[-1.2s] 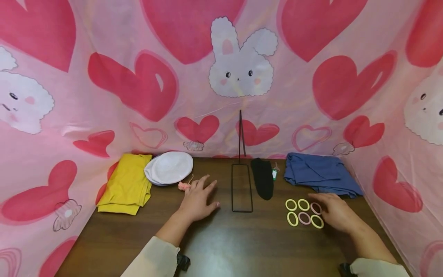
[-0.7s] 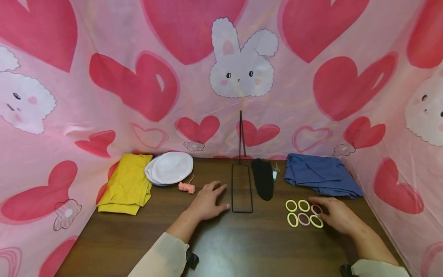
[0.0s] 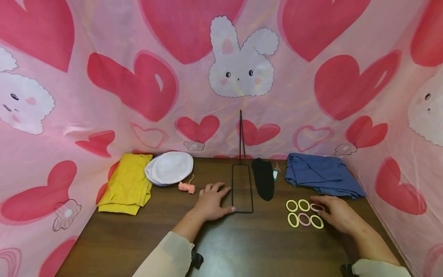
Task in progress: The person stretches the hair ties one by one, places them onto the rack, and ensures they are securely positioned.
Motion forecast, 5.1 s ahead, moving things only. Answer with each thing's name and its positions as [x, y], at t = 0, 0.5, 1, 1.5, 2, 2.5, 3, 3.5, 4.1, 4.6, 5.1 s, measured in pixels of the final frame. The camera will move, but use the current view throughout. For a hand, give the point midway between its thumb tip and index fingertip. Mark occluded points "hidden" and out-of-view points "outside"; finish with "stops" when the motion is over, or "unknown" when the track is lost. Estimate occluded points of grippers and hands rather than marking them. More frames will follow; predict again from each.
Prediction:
pink hair tie: [317, 208] [307, 198] [286, 187] [269, 175] [256, 163] [247, 157] [243, 153] [244, 139] [243, 127] [242, 120] [239, 116]
right hand: [316, 208] [307, 199] [287, 189] [270, 178] [257, 168] [247, 161] [244, 158] [245, 144] [244, 131] [244, 121] [248, 122]

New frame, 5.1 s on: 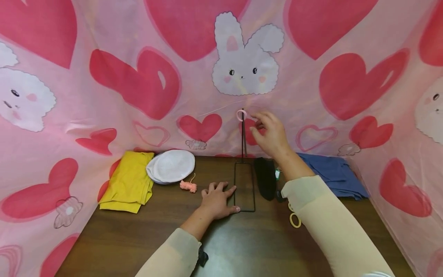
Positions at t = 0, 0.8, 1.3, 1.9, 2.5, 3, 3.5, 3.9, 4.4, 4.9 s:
yellow hair tie: [295, 206] [295, 206] [295, 206] [295, 206] [295, 206] [295, 206] [294, 205] [291, 205] [282, 195] [273, 184]
right hand: [252, 121] [264, 148] [275, 170] [289, 190] [297, 205] [297, 205] [295, 204] [292, 203] [284, 195] [276, 185]

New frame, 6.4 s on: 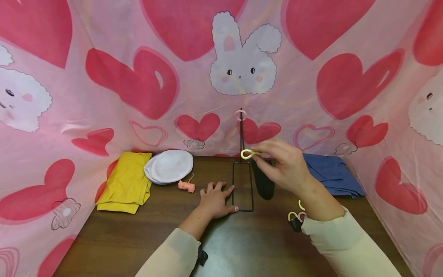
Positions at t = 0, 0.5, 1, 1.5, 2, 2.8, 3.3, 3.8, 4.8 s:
yellow hair tie: [248, 154] [247, 144] [244, 129] [240, 119] stops
yellow hair tie: [302, 205] [302, 205] [302, 205] [302, 205] [302, 205] [302, 205] [302, 205] [304, 203] [288, 187]
right hand: [252, 155] [249, 147] [246, 133] [245, 124] [255, 146] [283, 183] [303, 198] [306, 203] [291, 189]

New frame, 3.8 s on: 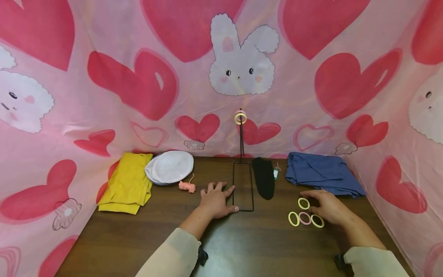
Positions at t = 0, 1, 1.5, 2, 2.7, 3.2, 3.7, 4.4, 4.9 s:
yellow hair tie: [304, 203] [288, 187] [274, 177] [260, 168] [249, 155] [247, 150] [246, 139] [244, 125] [241, 120]
right hand: [306, 203] [291, 189] [278, 180] [263, 171] [253, 157] [250, 154] [247, 143] [245, 125] [250, 125]

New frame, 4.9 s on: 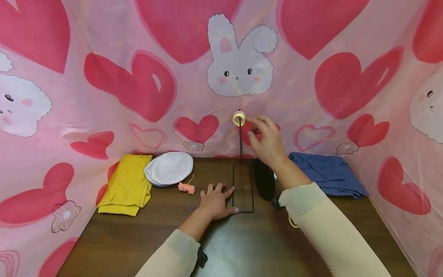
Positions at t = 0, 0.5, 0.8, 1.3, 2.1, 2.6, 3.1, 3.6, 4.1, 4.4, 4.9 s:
yellow hair tie: [293, 221] [293, 221] [293, 221] [293, 221] [293, 221] [293, 221] [294, 218] [287, 213] [276, 204] [269, 200] [258, 188]
right hand: [249, 126] [256, 146] [263, 156] [271, 177] [289, 210] [294, 222] [294, 219] [287, 214] [277, 205] [269, 200] [260, 186]

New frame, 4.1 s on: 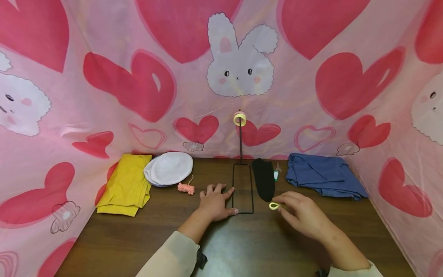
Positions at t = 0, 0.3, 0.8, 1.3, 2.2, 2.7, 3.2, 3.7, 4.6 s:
yellow hair tie: [276, 205] [268, 201] [258, 189] [250, 175] [245, 159] [244, 151] [243, 140] [243, 129] [240, 123]
right hand: [277, 207] [269, 201] [260, 187] [253, 172] [247, 157] [246, 154] [244, 142] [243, 130] [249, 135]

